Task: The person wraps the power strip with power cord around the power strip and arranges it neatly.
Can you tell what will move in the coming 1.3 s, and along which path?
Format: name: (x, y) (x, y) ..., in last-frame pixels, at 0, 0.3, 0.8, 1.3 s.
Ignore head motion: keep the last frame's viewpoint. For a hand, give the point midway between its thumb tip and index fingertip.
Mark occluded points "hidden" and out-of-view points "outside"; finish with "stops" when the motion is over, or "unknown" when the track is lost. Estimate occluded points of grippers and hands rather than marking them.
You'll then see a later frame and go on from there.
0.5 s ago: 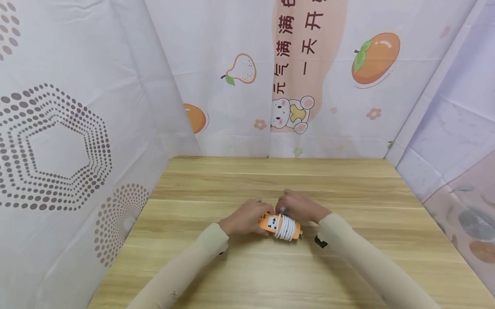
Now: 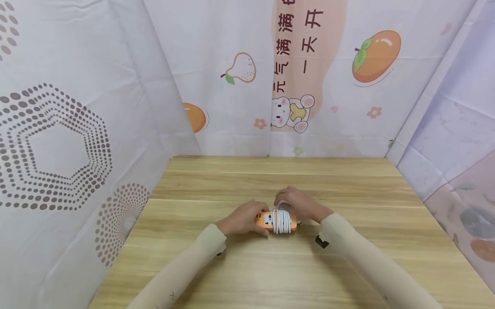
right hand: (277, 208) (282, 204) (288, 202) (289, 205)

